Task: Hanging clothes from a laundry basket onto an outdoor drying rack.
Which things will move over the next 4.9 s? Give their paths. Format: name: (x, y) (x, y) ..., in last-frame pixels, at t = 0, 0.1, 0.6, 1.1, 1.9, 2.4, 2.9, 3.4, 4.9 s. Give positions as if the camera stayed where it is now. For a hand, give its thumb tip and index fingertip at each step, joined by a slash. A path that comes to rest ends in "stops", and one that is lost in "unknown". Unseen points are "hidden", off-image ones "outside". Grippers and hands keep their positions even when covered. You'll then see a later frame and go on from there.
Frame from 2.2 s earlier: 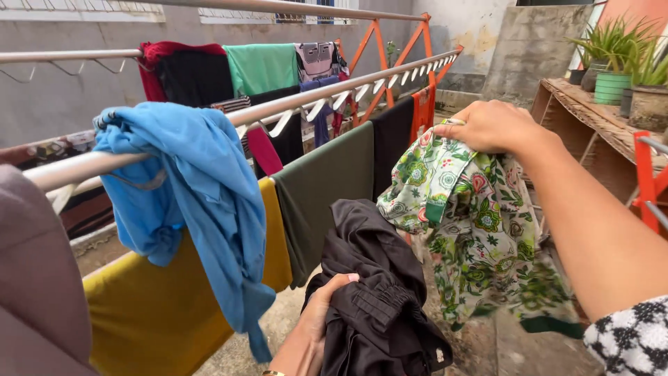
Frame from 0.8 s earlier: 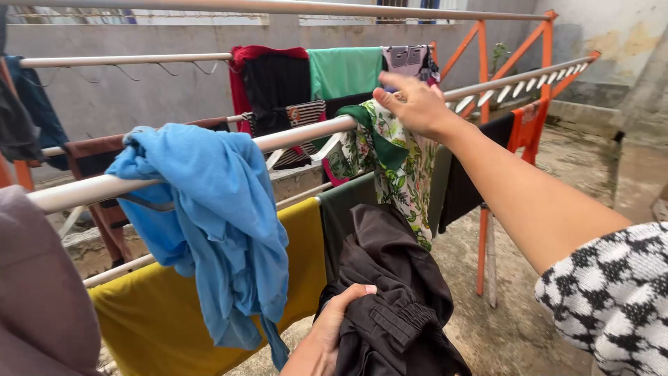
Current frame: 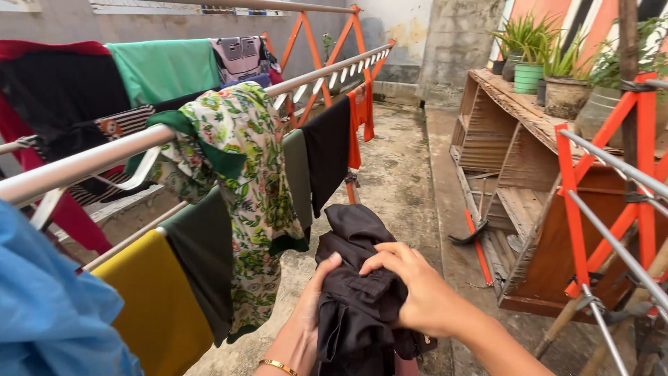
dark brown trousers: (360, 287) (377, 275) (416, 209) (414, 170) (353, 112) (351, 130) (356, 130) (347, 136) (332, 104)
dusty pink garment: (407, 366) (418, 347) (461, 256) (451, 211) (415, 144) (413, 137) (411, 143) (401, 161) (473, 77)
black and grey shorts: hidden hidden (387, 298) (386, 271) hidden hidden hidden (363, 219) (425, 152)
left hand: (336, 256)/(365, 269) (323, 240)/(371, 260) (364, 219)/(374, 214) (370, 218)/(381, 217) (354, 166)/(360, 166) (351, 157)/(355, 157) (348, 160)/(356, 160) (338, 173)/(353, 182) (427, 108)/(420, 119)
right hand: (386, 324)/(362, 264) (405, 285)/(387, 255) (451, 181)/(424, 181) (452, 113)/(443, 119) outside (333, 93)/(327, 98) (330, 81)/(319, 87) (346, 127)/(348, 119) (457, 87)/(447, 90)

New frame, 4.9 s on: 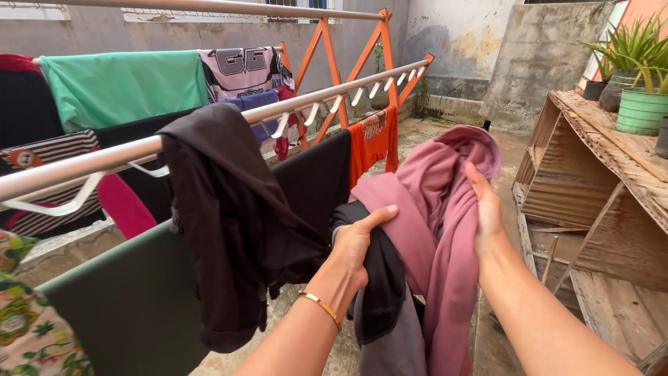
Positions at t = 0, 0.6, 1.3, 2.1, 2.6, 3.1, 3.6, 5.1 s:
dusty pink garment: (438, 225) (389, 132) (425, 115) (361, 101) (369, 110) (365, 81) (365, 81) hidden
black and grey shorts: (381, 292) (360, 218) (359, 187) (363, 161) (370, 162) (390, 173) (433, 197) (557, 171)
left hand: (392, 209)/(393, 216) (362, 162)/(365, 160) (372, 145)/(365, 137) (369, 122)/(373, 125) (373, 118)/(376, 123) (413, 137)/(414, 154) (426, 160)/(425, 203) (554, 156)/(563, 165)
right hand: (474, 162)/(458, 161) (429, 145)/(413, 140) (457, 89)/(443, 79) (327, 70)/(339, 54) (332, 65)/(338, 68) (417, 136)/(410, 176) (444, 175)/(440, 167) (612, 163)/(570, 167)

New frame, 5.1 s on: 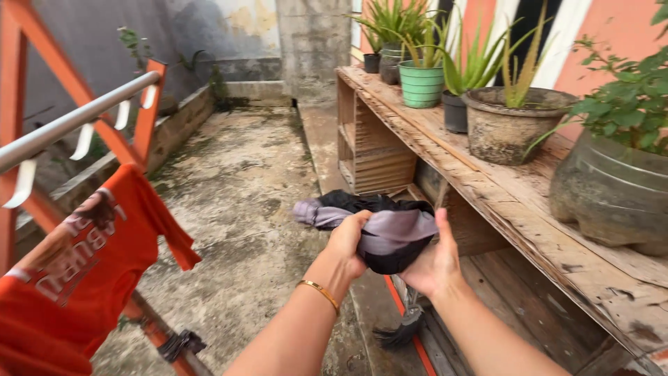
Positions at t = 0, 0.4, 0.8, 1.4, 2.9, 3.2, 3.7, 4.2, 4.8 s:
black and grey shorts: (381, 228) (401, 234) (411, 216) (385, 237) (484, 179) (374, 181) (314, 200) (308, 246) (233, 257)
left hand: (370, 209)/(384, 214) (416, 209)/(425, 243) (392, 205)/(419, 214) (379, 224)/(392, 240) (477, 141)/(471, 163) (368, 140)/(369, 144) (288, 183)/(237, 187) (266, 229)/(246, 224) (169, 275)/(138, 252)
right hand: (436, 208)/(392, 215) (407, 178)/(391, 204) (465, 186)/(391, 170) (388, 183)/(373, 192) (527, 138)/(503, 150) (417, 144)/(404, 165) (327, 142)/(325, 138) (287, 162)/(284, 160) (270, 180)/(269, 169)

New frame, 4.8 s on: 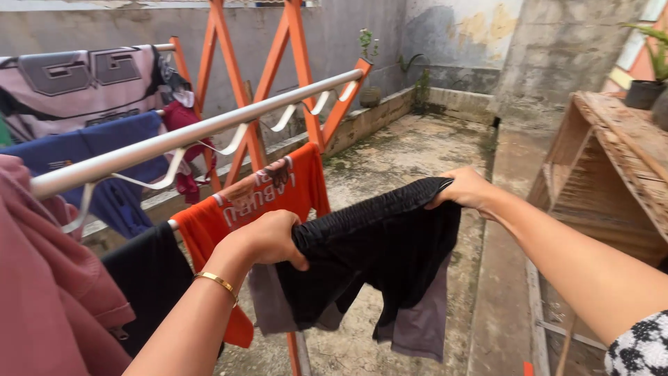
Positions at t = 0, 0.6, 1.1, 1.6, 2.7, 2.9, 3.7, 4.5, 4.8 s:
dusty pink garment: (47, 287) (47, 287) (47, 287) (47, 287) (47, 287) (47, 287) (14, 258) (310, 191) (388, 237)
black and grey shorts: (365, 266) (288, 173) (250, 158) (252, 173) (248, 165) (246, 172) stops
left hand: (311, 258)/(299, 227) (177, 38)/(182, 41) (127, 86)/(90, 87) (142, 149)/(85, 170) (112, 95)/(90, 116) outside outside (236, 213)/(253, 222) (352, 242)/(351, 227)
right hand: (432, 211)/(435, 199) (354, 58)/(344, 45) (312, 55)/(314, 50) (308, 94)/(310, 95) (249, 72)/(263, 80) (184, 47)/(200, 56) outside (318, 139)/(290, 100) (411, 186)/(387, 179)

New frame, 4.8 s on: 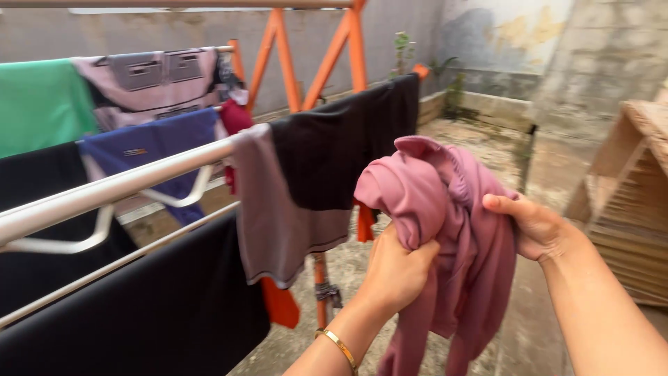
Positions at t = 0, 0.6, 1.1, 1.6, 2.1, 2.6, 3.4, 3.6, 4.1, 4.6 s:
dusty pink garment: (449, 240) (516, 237) (569, 216) (557, 250) (608, 278) (639, 324) outside outside outside outside
left hand: (434, 243)/(429, 229) (475, 237)/(479, 241) (540, 192)/(505, 189) (595, 206)/(585, 197) (654, 183)/outside outside outside outside outside outside
right hand: (492, 193)/(459, 185) (581, 160)/(575, 150) (622, 89)/(604, 94) outside outside/(653, 203) outside outside outside outside outside

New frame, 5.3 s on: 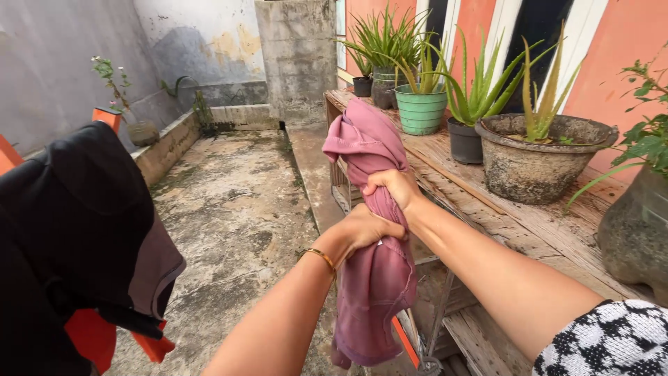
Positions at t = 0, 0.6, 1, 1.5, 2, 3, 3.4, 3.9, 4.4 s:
dusty pink garment: (374, 219) (336, 219) (306, 242) (329, 242) (313, 258) (291, 287) (288, 298) (264, 271) (261, 271)
left hand: (406, 233)/(400, 222) (366, 199)/(345, 201) (334, 183)/(318, 191) (286, 194)/(323, 228) (247, 178)/(306, 181) (305, 224)/(310, 232) (296, 240)/(288, 250) (231, 200)/(227, 215) (250, 208)/(273, 234)
right hand: (368, 187)/(367, 189) (351, 169)/(339, 179) (320, 283)/(354, 213) (347, 182)/(325, 171) (312, 159)/(314, 168) (259, 200)/(262, 207) (245, 205)/(255, 210) (299, 296)/(293, 272) (265, 174)/(252, 179)

